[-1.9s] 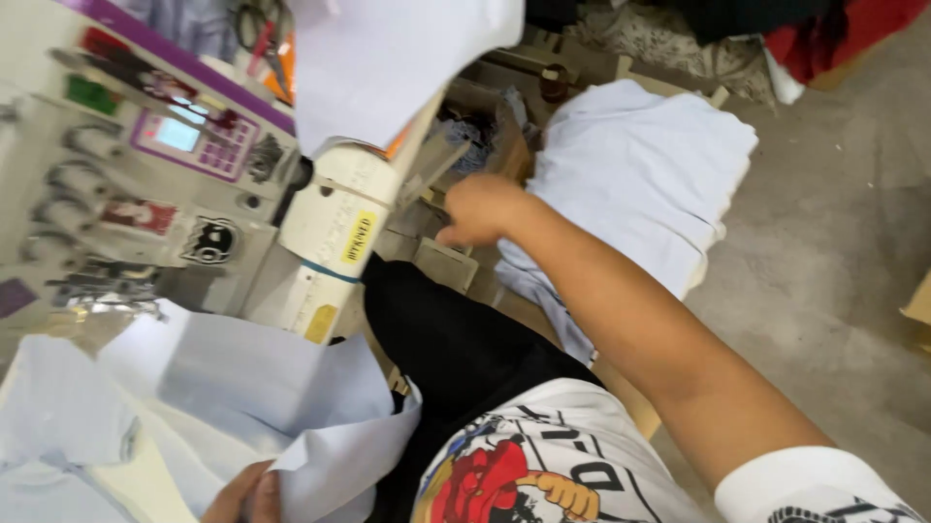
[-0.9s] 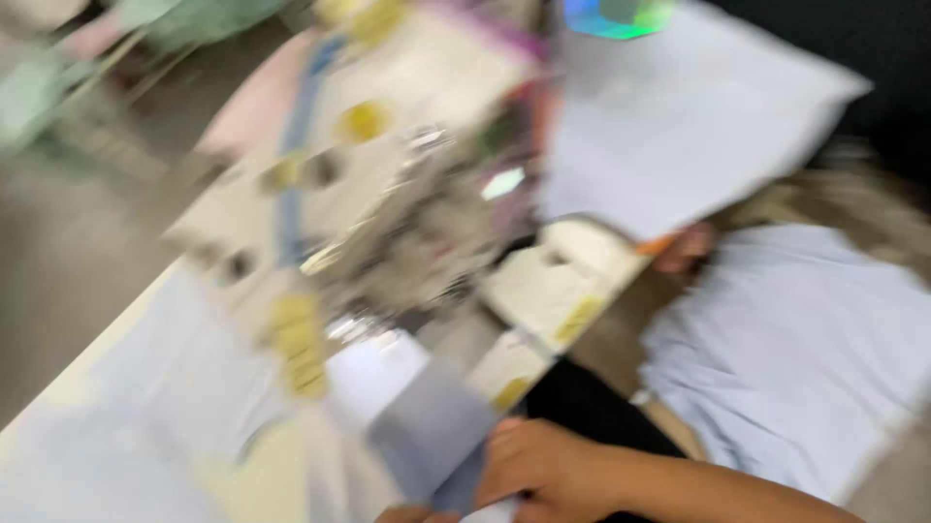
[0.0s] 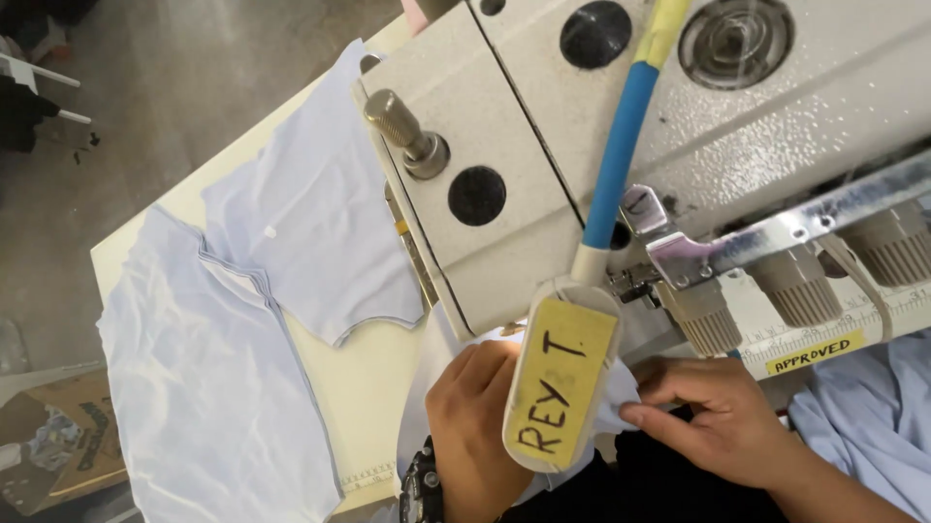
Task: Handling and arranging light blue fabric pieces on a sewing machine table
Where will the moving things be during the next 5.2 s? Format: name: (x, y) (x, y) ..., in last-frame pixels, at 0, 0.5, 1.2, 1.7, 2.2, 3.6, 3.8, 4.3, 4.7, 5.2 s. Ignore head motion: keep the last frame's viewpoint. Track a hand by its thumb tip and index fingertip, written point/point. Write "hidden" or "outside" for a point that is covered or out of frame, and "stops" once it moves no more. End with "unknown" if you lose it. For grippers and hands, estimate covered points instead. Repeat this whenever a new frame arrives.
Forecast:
light blue shirt panel: (538, 407) (535, 415) (528, 406) (489, 389) (493, 393) (504, 389) (490, 373) (512, 399) (508, 395) (493, 366)
left hand: (541, 365)/(530, 388) (534, 374)/(518, 411) (479, 272)/(471, 278) outside/(614, 472) outside (451, 333)/(463, 311) (579, 509)/(607, 494) outside outside (618, 510)/(634, 476)
right hand: (624, 413)/(641, 416) (645, 438)/(668, 425) (608, 367)/(641, 350) (592, 486)/(597, 486) (578, 441)/(569, 429) (586, 400)/(586, 392) (624, 426)/(611, 420) (671, 482)/(644, 465) (684, 484)/(655, 463) (658, 461)/(649, 449)

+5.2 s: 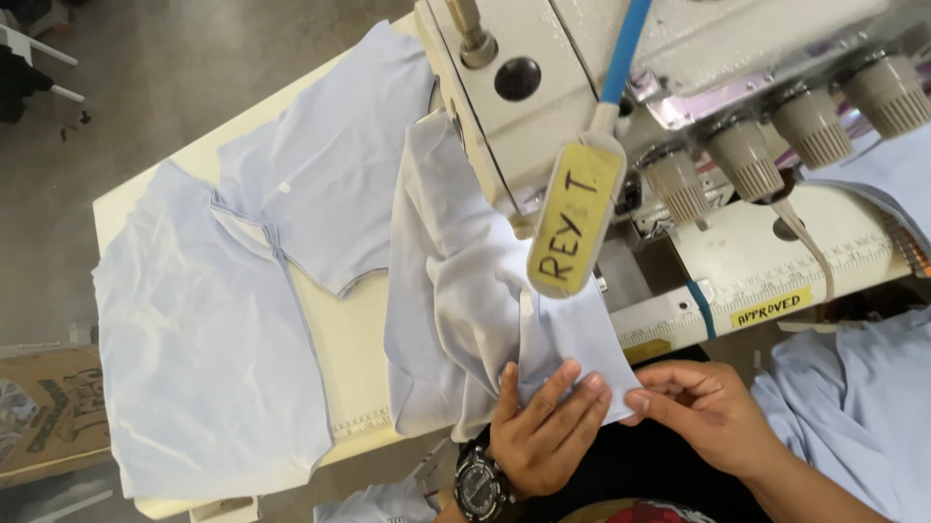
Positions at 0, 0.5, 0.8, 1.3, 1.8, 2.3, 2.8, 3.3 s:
light blue shirt panel: (487, 305) (444, 250) (468, 303) (477, 326) (484, 328) (451, 489) outside (555, 380)
left hand: (595, 412)/(610, 389) (526, 302)/(553, 291) (499, 253)/(513, 246) (492, 239)/(496, 252) (421, 393)/(391, 396) outside outside/(447, 515) (520, 260)/(511, 276)
right hand: (630, 398)/(622, 389) (590, 295)/(623, 297) (580, 295)/(613, 298) (566, 325)/(568, 277) (572, 306)/(563, 293) outside/(529, 453) (607, 515)/(588, 486) (636, 337)/(637, 345)

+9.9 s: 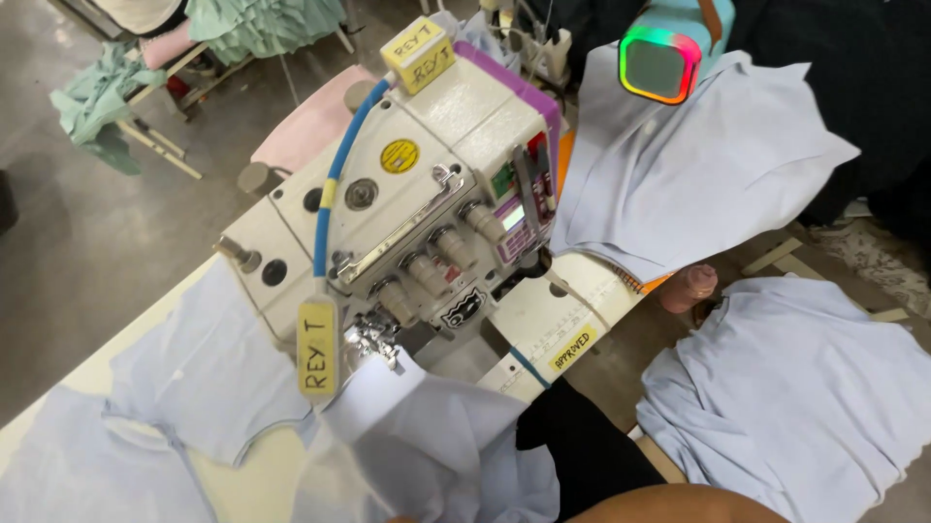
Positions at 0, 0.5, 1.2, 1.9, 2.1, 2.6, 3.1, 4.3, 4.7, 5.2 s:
light blue shirt panel: hidden (398, 488) (417, 459) (423, 486) (422, 489) (397, 473) (368, 465) (331, 467) (349, 462) (308, 446)

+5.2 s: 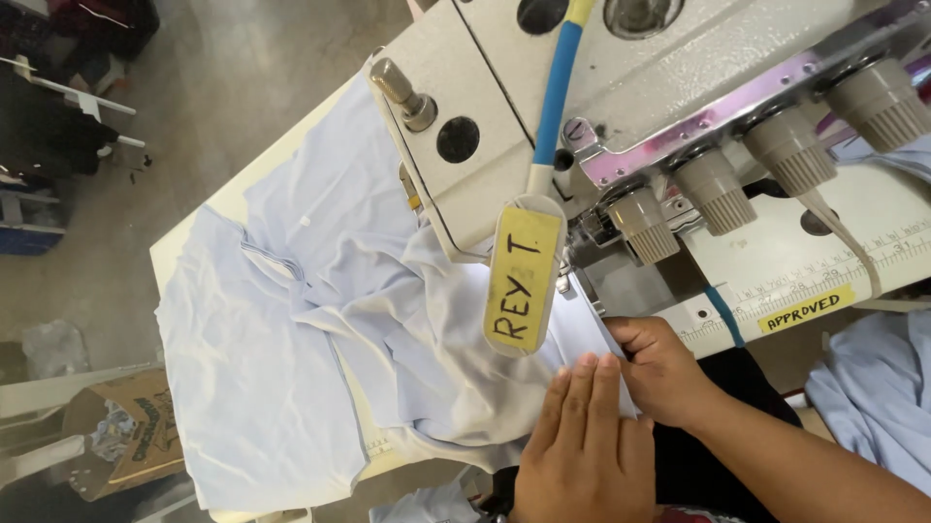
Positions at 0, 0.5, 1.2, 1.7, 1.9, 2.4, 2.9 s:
light blue shirt panel: (444, 341) (481, 338) (481, 343) (480, 337) (473, 339) (468, 322) (433, 298)
left hand: (652, 420)/(624, 431) (489, 329)/(483, 322) (644, 447)/(634, 442) (647, 437)/(639, 441) (616, 447)/(589, 411) (583, 430)/(597, 400) (520, 329)/(529, 301)
right hand: (583, 355)/(582, 369) (581, 373)/(605, 383) (646, 426)/(630, 410) (641, 406)/(642, 404) (644, 418)/(643, 399) (638, 394)/(642, 378) (596, 301)/(633, 294)

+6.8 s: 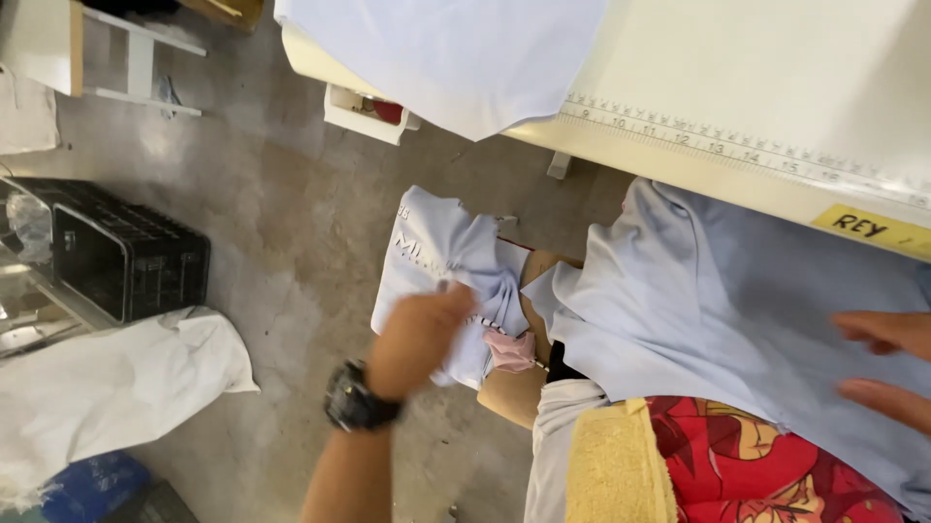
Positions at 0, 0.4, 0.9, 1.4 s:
light blue shirt panel: (742, 312) (772, 298) (809, 296) hidden
light blue printed fabric panel: (444, 276) (460, 298) (564, 384) outside
left hand: (457, 308)/(470, 314) (569, 345)/(559, 355) (641, 472)/(651, 485) unknown
right hand: (840, 383)/(842, 307) (652, 380)/(628, 331) (634, 390)/(615, 391) outside

